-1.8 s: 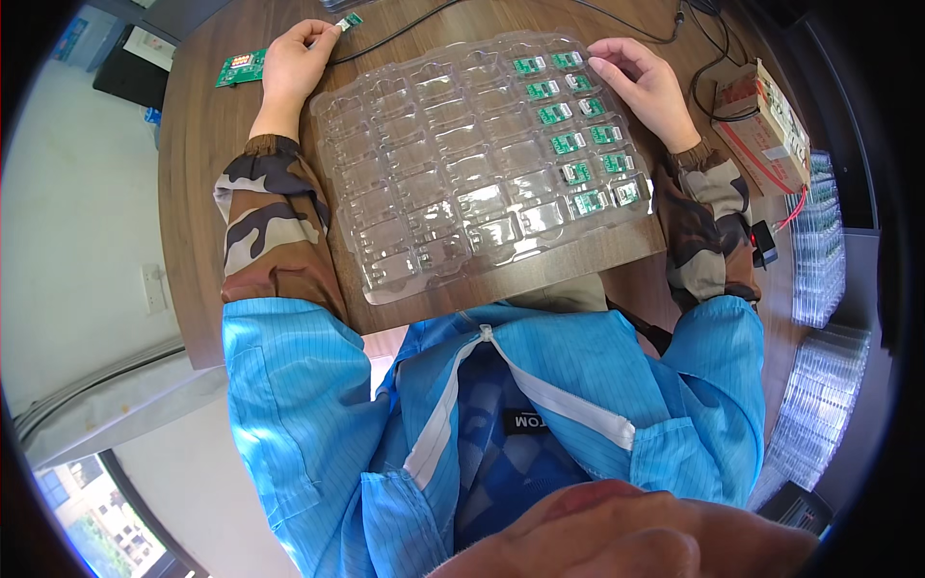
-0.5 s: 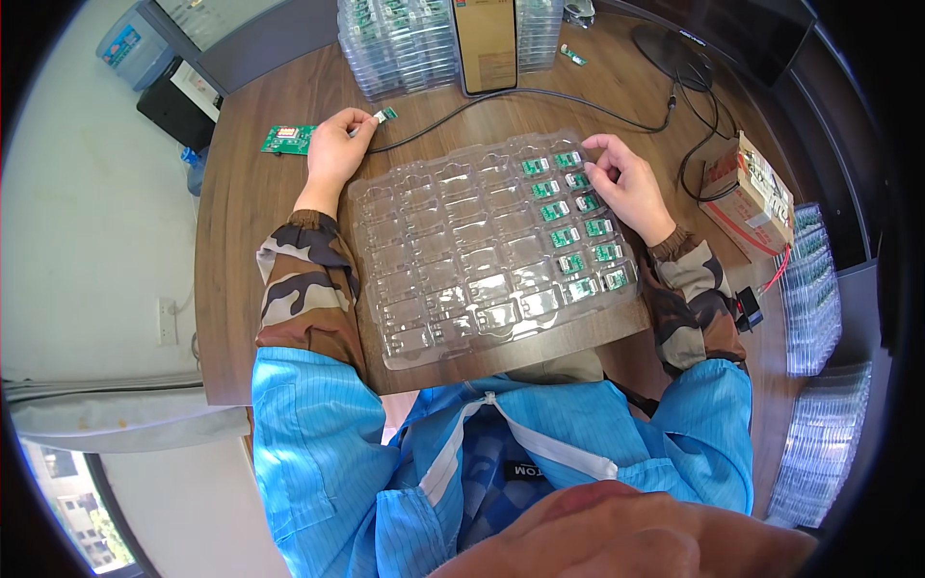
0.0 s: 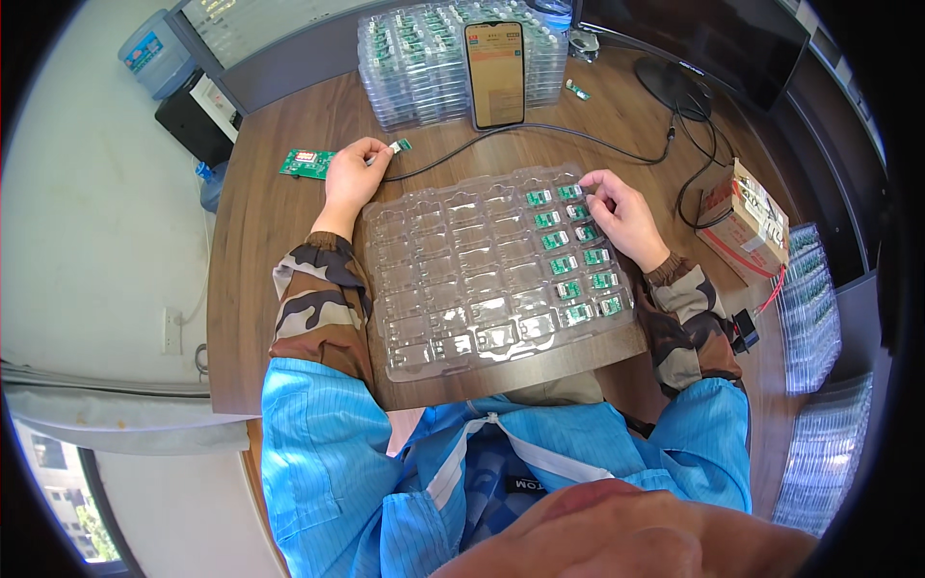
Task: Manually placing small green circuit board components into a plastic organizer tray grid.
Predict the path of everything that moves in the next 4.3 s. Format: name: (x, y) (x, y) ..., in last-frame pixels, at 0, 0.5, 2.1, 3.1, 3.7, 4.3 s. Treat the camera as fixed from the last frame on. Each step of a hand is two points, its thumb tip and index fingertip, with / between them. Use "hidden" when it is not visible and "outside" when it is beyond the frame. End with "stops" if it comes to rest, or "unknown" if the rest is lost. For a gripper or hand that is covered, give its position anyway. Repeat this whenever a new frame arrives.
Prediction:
right hand: (592, 201)/(586, 185) (592, 196)/(589, 183) (597, 189)/(591, 180) (657, 221)/(653, 211) (743, 322)/(752, 290) (742, 313)/(742, 304)

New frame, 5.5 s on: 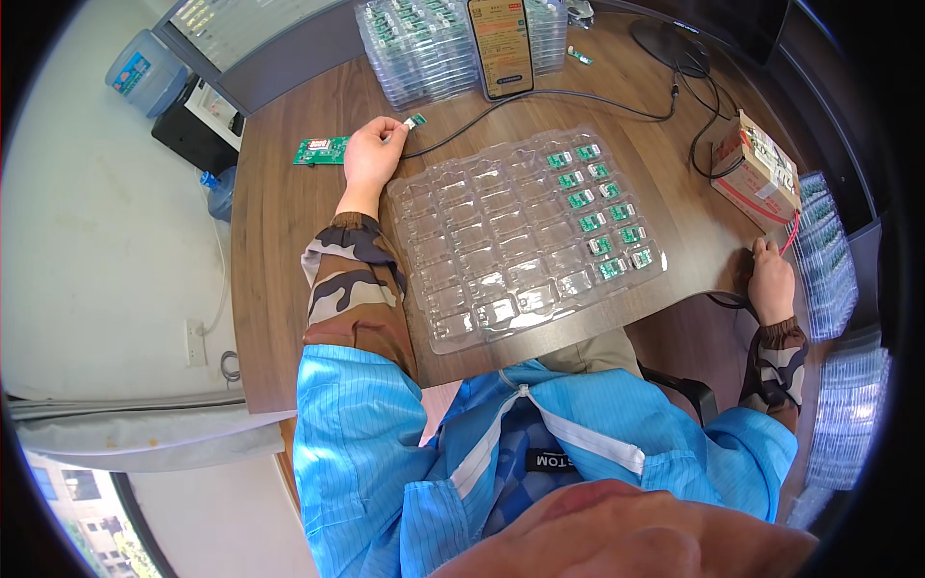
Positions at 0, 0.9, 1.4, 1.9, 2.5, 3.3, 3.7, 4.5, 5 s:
small green circuit board: hidden (421, 117) (416, 117) (519, 127) stops
small green circuit board: (559, 159) (559, 159) (559, 159) (559, 159) (560, 159) (520, 118) (417, 105) (410, 106) (407, 108)
right hand: (761, 269)/(761, 251) (431, 106)/(433, 98) (427, 107)/(424, 104) (522, 121)/(520, 118) (573, 161)/(562, 151) (531, 121)/(525, 115) (426, 96)/(428, 96) (418, 101)/(419, 97) (416, 103)/(415, 101)

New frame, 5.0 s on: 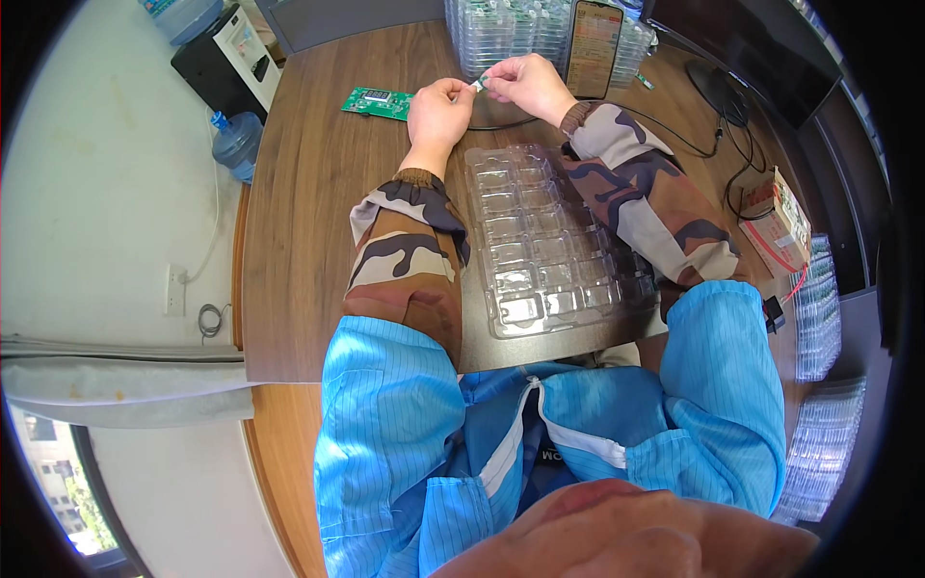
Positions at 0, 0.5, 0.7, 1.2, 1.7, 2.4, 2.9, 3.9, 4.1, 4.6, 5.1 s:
small green circuit board: (596, 134) (596, 134) (596, 134) (596, 134) (596, 134) (596, 134) (596, 134) (596, 134) (596, 134) (591, 132) (698, 180)
small green circuit board: (481, 82) (476, 86) (480, 89) (472, 96) (472, 96) (470, 95) (470, 96) (468, 107) (469, 103) (470, 103) (452, 98)
left hand: (472, 89)/(464, 92) (471, 92)/(464, 94) (474, 93)/(465, 97) (466, 99)/(456, 100) (465, 99)/(453, 101) (463, 98)/(452, 100) (464, 99)/(454, 102) (462, 109)/(453, 111) (462, 103)/(452, 105) (464, 104)/(454, 107) (449, 100)/(440, 105)
right hand: (488, 81)/(485, 78) (540, 115)/(542, 96) (703, 217)/(705, 210) (761, 306)/(762, 296) (758, 311)/(759, 295) (761, 312)/(761, 297) (762, 311)/(764, 297) (602, 79)/(609, 53) (607, 95)/(608, 81) (588, 138)/(586, 130) (666, 189)/(659, 176)

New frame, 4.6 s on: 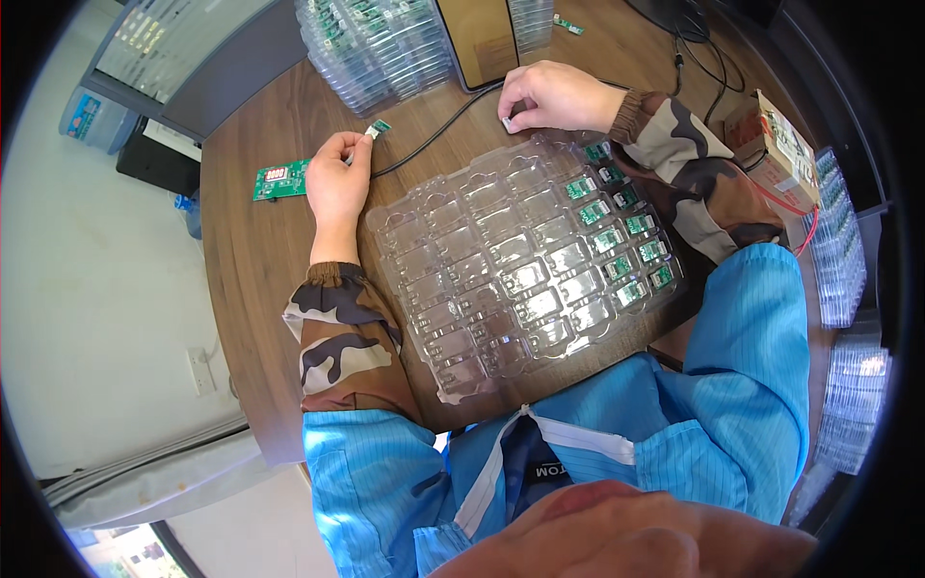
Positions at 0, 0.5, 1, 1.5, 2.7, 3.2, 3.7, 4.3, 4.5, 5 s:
small green circuit board: (510, 121) (639, 171) (845, 248) (842, 244) hidden hidden hidden hidden hidden hidden
small green circuit board: (379, 129) (364, 128) (351, 131) (349, 131) (372, 123) (376, 123) stops
left hand: (368, 137)/(362, 142) (355, 136)/(350, 142) (345, 136)/(340, 141) (342, 135)/(337, 144) (362, 131)/(357, 135) stops
right hand: (515, 123)/(511, 113) (607, 183)/(596, 168) (838, 248)/(838, 246) (836, 241)/(839, 249) (706, 131)/(699, 119) (607, 90)/(608, 93) (600, 98)/(602, 112) (593, 114)/(593, 110) (591, 119)/(591, 112) (590, 128)/(585, 109)

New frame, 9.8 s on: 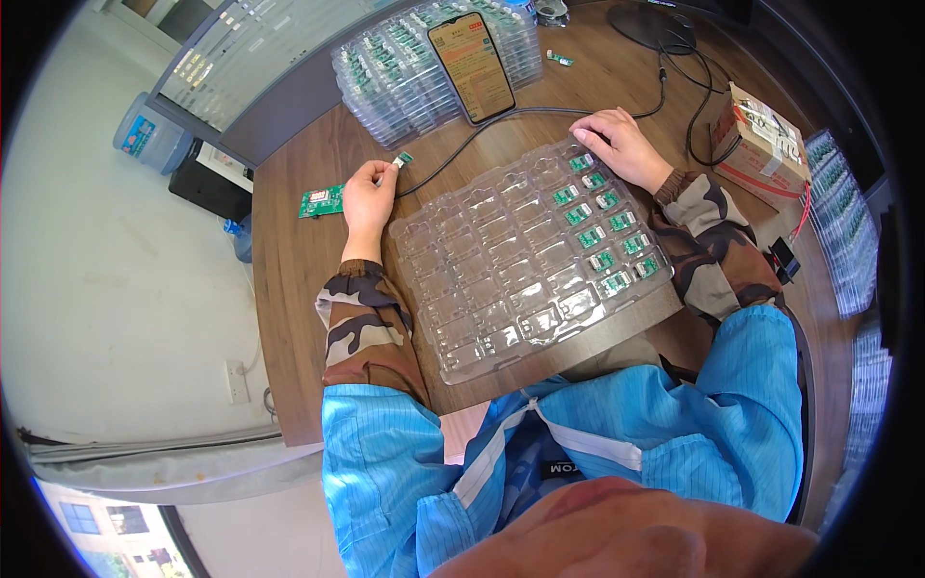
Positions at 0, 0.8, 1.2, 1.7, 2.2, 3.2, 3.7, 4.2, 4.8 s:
small green circuit board: (403, 159) (404, 158) (407, 158) (403, 158) (403, 156) (408, 155) (400, 156) (472, 149) (517, 142)

